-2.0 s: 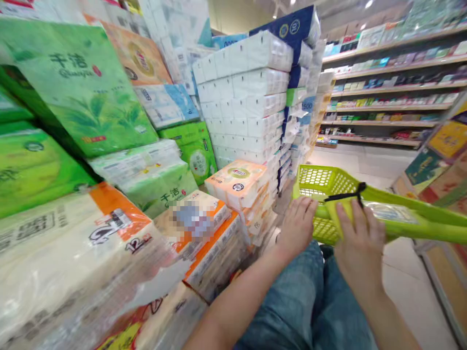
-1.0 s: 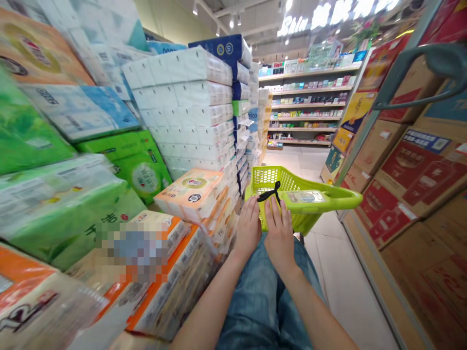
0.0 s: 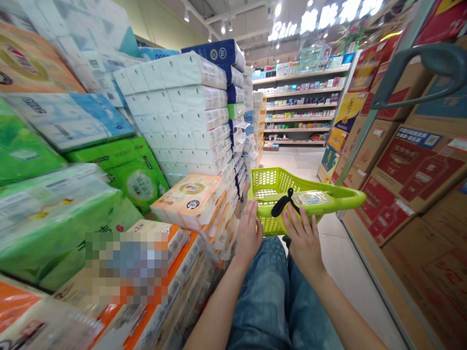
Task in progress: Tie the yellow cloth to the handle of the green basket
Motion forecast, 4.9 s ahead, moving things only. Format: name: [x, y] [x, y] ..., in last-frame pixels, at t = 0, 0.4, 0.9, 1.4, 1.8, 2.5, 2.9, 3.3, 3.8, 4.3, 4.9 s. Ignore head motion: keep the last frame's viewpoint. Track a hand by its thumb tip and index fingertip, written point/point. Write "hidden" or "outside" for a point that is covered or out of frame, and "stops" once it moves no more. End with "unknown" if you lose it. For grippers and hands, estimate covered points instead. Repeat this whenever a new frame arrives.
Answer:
yellow cloth with black loop: [286, 212] [269, 209] [306, 208] [271, 210] [295, 208] [279, 210] [291, 209] [266, 210] [284, 208] [302, 207] [293, 209]
right hand: [296, 233]/[283, 211] [272, 231]/[266, 207] [307, 231]/[304, 203] [281, 233]/[269, 209] [292, 232]/[290, 204] [278, 228]/[278, 205] [294, 230]/[290, 205] [268, 231]/[265, 207] [282, 228]/[285, 203] [303, 231]/[306, 203] [300, 231]/[293, 205]

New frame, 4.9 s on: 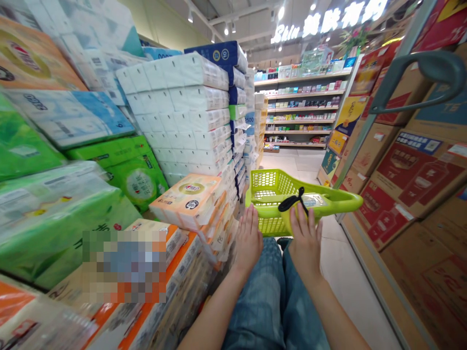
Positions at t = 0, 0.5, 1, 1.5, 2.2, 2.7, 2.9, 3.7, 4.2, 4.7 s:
yellow cloth with black loop: [293, 211] [264, 212] [262, 212] [292, 210] [279, 211] [298, 207] [274, 211] [262, 211] [296, 209] [284, 213]
right hand: [298, 234]/[293, 207] [270, 233]/[263, 210] [266, 233]/[262, 209] [288, 233]/[293, 208] [279, 231]/[280, 206] [302, 232]/[299, 202] [276, 231]/[275, 206] [267, 233]/[262, 207] [294, 235]/[297, 206] [291, 235]/[285, 209]

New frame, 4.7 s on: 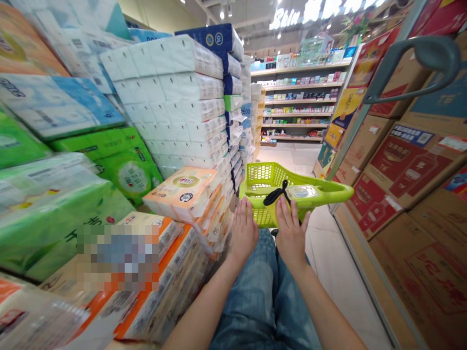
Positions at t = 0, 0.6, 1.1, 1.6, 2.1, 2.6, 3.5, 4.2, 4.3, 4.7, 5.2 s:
yellow cloth with black loop: [277, 204] [261, 206] [254, 204] [274, 200] [282, 200] [257, 204] [291, 200] [294, 198] [280, 200] [276, 205] [254, 205]
right hand: [283, 225]/[278, 199] [270, 224]/[261, 202] [259, 224]/[255, 200] [276, 222]/[276, 197] [290, 224]/[284, 196] [264, 224]/[256, 202] [295, 224]/[294, 196] [296, 223]/[296, 194] [281, 222]/[281, 195] [286, 225]/[278, 200] [259, 224]/[252, 202]

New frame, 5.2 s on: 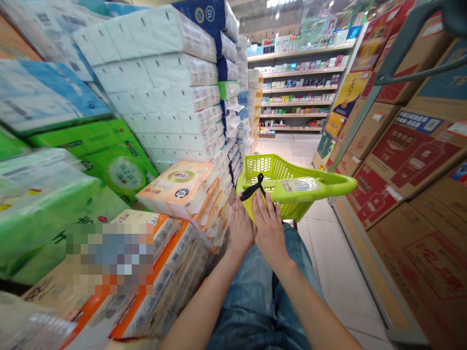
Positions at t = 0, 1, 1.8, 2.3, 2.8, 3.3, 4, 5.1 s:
yellow cloth with black loop: [252, 200] [283, 195] [258, 198] [293, 194] [271, 200] [252, 199] [256, 201] [282, 199]
right hand: [258, 220]/[251, 198] [282, 217]/[284, 192] [261, 218]/[259, 194] [289, 219]/[293, 191] [279, 220]/[275, 194] [259, 221]/[253, 197] [262, 223]/[258, 198] [289, 221]/[285, 194]

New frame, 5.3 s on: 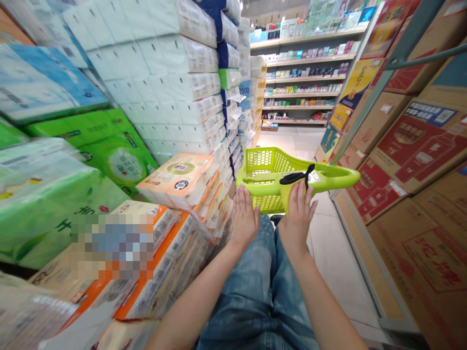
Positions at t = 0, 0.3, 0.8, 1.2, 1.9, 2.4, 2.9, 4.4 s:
yellow cloth with black loop: [293, 188] [253, 191] [275, 188] [269, 193] [266, 195] [247, 193] [280, 187] [300, 189]
right hand: [289, 211]/[294, 184] [260, 213]/[253, 189] [271, 210]/[275, 184] [277, 214]/[270, 189] [273, 214]/[265, 191] [254, 213]/[248, 190] [281, 210]/[281, 184] [301, 212]/[303, 184]

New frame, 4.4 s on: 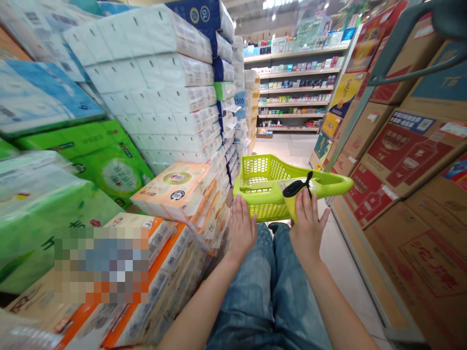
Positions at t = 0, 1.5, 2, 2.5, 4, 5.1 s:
yellow cloth with black loop: [296, 197] [327, 196] [331, 210] [290, 207] [296, 206] [322, 208]
left hand: [253, 217]/[243, 200] [278, 221]/[274, 199] [275, 224]/[272, 202] [271, 222]/[268, 201] stops
right hand: [298, 221]/[299, 192] [331, 211]/[327, 188] [323, 228]/[337, 201] [295, 225]/[290, 207] [298, 229]/[299, 205] [317, 231]/[327, 203]

